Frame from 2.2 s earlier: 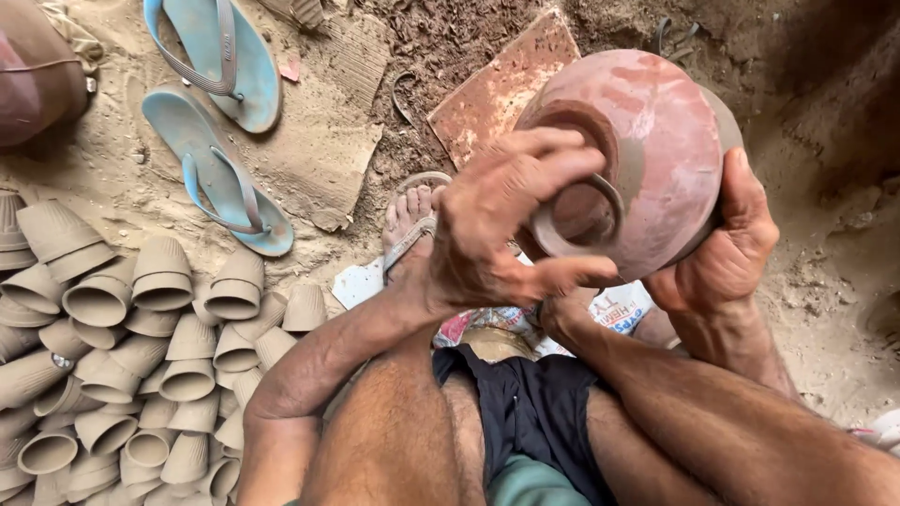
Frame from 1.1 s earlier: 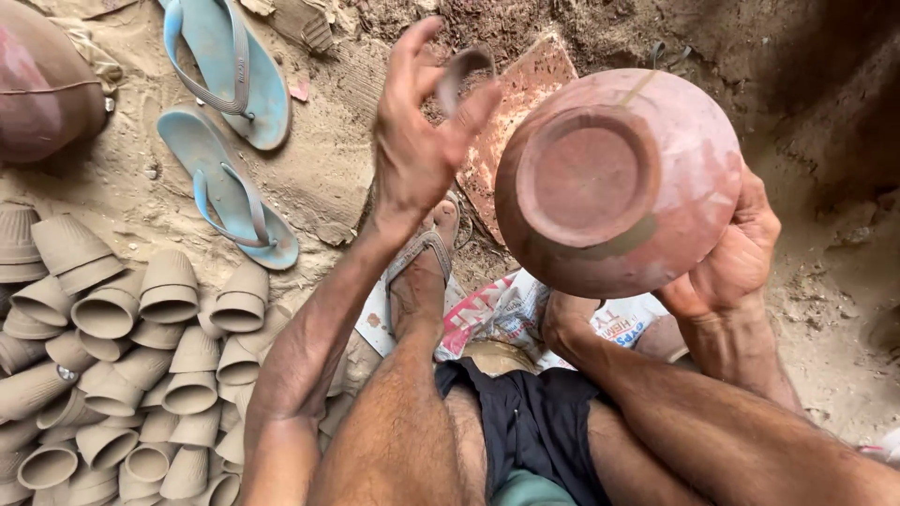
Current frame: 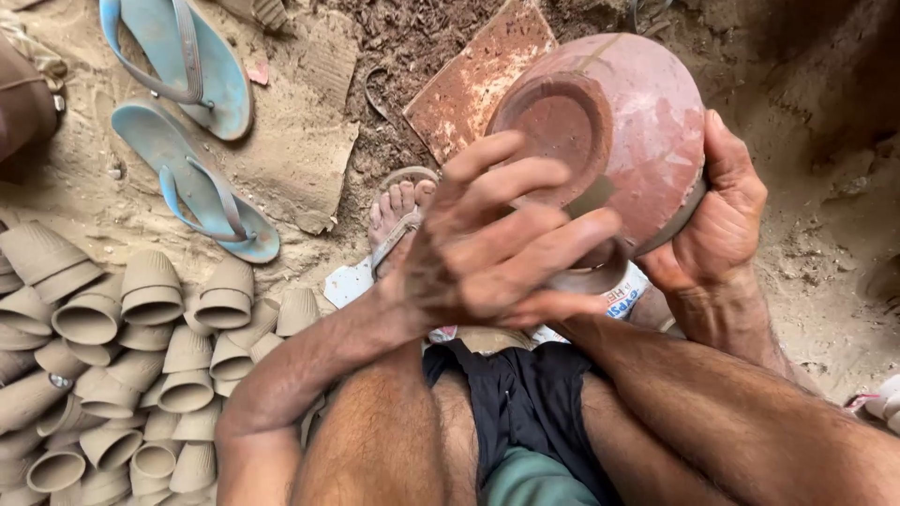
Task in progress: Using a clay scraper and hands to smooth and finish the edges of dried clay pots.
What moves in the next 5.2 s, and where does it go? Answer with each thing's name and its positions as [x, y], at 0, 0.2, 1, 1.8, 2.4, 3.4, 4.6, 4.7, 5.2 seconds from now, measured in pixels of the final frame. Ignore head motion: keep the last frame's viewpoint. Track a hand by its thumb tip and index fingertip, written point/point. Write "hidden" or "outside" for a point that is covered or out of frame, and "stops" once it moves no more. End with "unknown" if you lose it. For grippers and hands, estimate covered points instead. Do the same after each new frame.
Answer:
ring-shaped clay scraper: [588, 264] [603, 257] [580, 219] [597, 226] [648, 226] [519, 193] [530, 260] [542, 260] [575, 241]
reddish round clay pot: [602, 145] [597, 153] [602, 163] [606, 166] [635, 156] [620, 161] [603, 154] [606, 152] [619, 141]
left hand: [605, 314]/[606, 217] [614, 285]/[626, 215] [604, 273]/[606, 167] [615, 272]/[621, 163] [621, 247]/[655, 190] [561, 243]/[537, 143] [543, 297]/[525, 201] [560, 307]/[543, 224] [593, 296]/[577, 193]
right hand: [721, 114]/[656, 104] [712, 120]/[643, 102] [714, 133]/[643, 107] [712, 130]/[636, 106] [680, 139]/[638, 116] [707, 130]/[662, 115] [724, 130]/[671, 118] [729, 132]/[676, 119] [765, 132]/[692, 117]

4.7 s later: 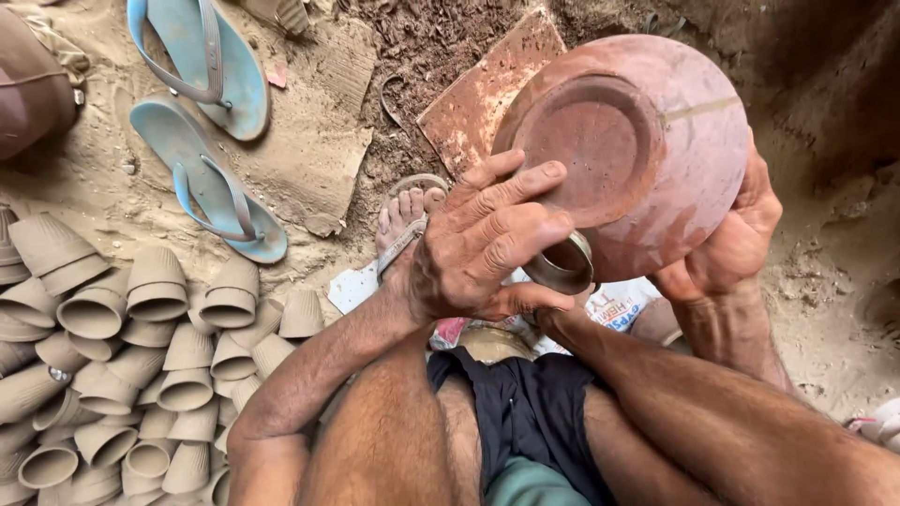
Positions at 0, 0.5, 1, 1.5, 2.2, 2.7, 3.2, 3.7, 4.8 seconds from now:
ring-shaped clay scraper: [558, 260] [594, 242] [596, 177] [550, 127] [492, 63] [573, 262] [579, 208] [551, 86] [580, 221]
reddish round clay pot: [622, 157] [636, 148] [658, 146] [603, 161] [583, 203] [629, 152] [661, 146] [635, 166] [623, 146]
left hand: [573, 308]/[562, 224] [608, 298]/[600, 194] [625, 255]/[598, 118] [455, 52]/[478, 30] [511, 86]/[481, 20] [591, 323]/[572, 212] [609, 275]/[578, 139] [565, 137]/[553, 39] [602, 286]/[586, 160]
right hand: [745, 144]/[693, 129] [782, 145]/[710, 126] [774, 192]/[697, 140] [606, 271]/[568, 200] [718, 191]/[638, 151] [774, 143]/[700, 98] [777, 183]/[693, 120] [708, 241]/[698, 153] [764, 137]/[685, 95]

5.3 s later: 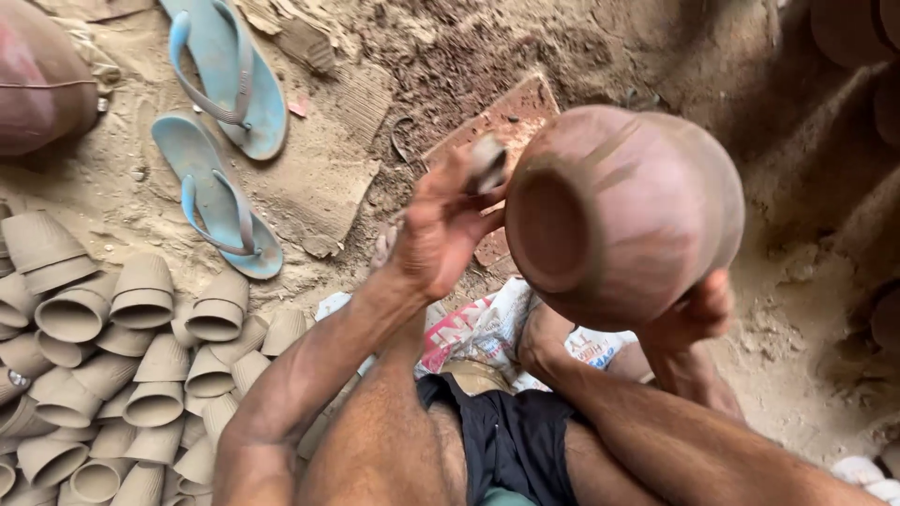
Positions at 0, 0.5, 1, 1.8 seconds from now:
ring-shaped clay scraper: [487, 164] [537, 259] [614, 241] [613, 215]
reddish round clay pot: [623, 215] [624, 208] [647, 194] [647, 230]
left hand: [461, 164]/[503, 141] [552, 296]/[541, 205] [629, 306]/[631, 195] [623, 280]/[630, 153]
right hand: [743, 220]/[671, 172] [740, 217]/[680, 187] [760, 230]/[693, 181] [755, 271]/[696, 232]

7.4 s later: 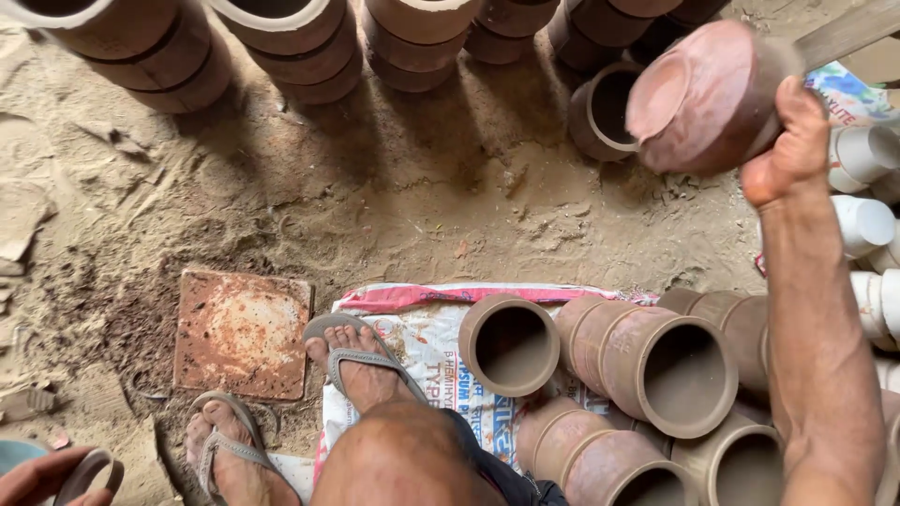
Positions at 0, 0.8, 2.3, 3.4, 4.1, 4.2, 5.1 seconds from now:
ring-shaped clay scraper: [90, 478] hidden [140, 355] [130, 293] [161, 363] [163, 350] [82, 344]
reddish round clay pot: [710, 98] [336, 247] [211, 296] [202, 294] [177, 307] [183, 301] [168, 314]
left hand: [101, 489]/[89, 461] [248, 371]/[271, 370] [127, 363]/[150, 350] [135, 292]/[142, 284] [152, 366]/[167, 355] [154, 353]/[166, 343] [83, 336]/[86, 328]
right hand: [787, 75]/[766, 60] [325, 193]/[327, 199] [244, 301]/[233, 306] [209, 345]/[212, 331] [205, 355]/[181, 342] [196, 362]/[183, 341] [198, 355]/[165, 347]

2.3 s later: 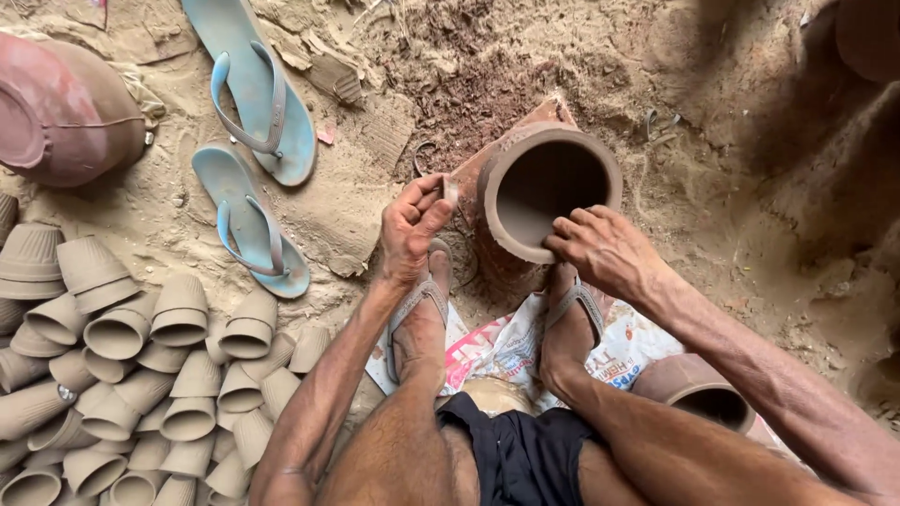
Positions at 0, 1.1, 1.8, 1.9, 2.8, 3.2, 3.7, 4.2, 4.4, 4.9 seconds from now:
ring-shaped clay scraper: [449, 191] [525, 135] [456, 223] [471, 215] [447, 147] [486, 174] [637, 173] [364, 219] [477, 274] [521, 199]
reddish round clay pot: [546, 200] [553, 200] [542, 208] [552, 209] [532, 209] [538, 218] [534, 247] [538, 253] [539, 255] [584, 234]
left hand: [447, 205]/[446, 181] [540, 154]/[537, 134] [462, 235]/[454, 204] [477, 225]/[468, 195] [473, 159]/[456, 120] [505, 183]/[500, 160] [635, 211]/[634, 156] [377, 227]/[382, 196] [473, 282]/[466, 246] [542, 208]/[531, 179]
right hand: [570, 252]/[552, 237] [497, 247]/[516, 242] [508, 280]/[503, 241] [490, 270]/[501, 236] [505, 277]/[493, 236] [491, 271]/[506, 260] [475, 266]/[472, 249] unknown

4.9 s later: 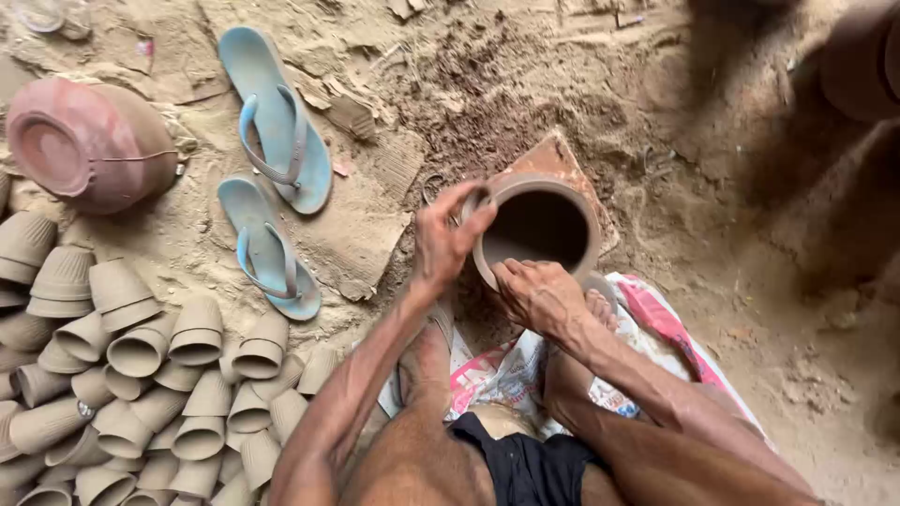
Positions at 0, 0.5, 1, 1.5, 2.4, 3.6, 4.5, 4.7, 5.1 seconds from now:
ring-shaped clay scraper: [474, 205] [499, 182] [438, 258] [484, 189] [459, 230] [451, 216] [548, 265] [550, 257] [546, 257]
reddish round clay pot: [534, 239] [535, 237] [537, 223] [541, 227] [528, 231] [501, 273] [529, 250] stops
left hand: [491, 211]/[484, 190] [515, 193]/[513, 175] [455, 274]/[442, 244] [495, 192]/[491, 176] [470, 235]/[462, 213] [446, 234]/[457, 193] [569, 292]/[547, 232] [573, 283]/[551, 227] [567, 275]/[548, 226]
right hand: [497, 293]/[507, 281] [496, 288]/[510, 276] [533, 282]/[533, 268] [498, 277]/[511, 267] [508, 284]/[515, 275] [551, 278]/[541, 295] [573, 238]/[574, 277] stops

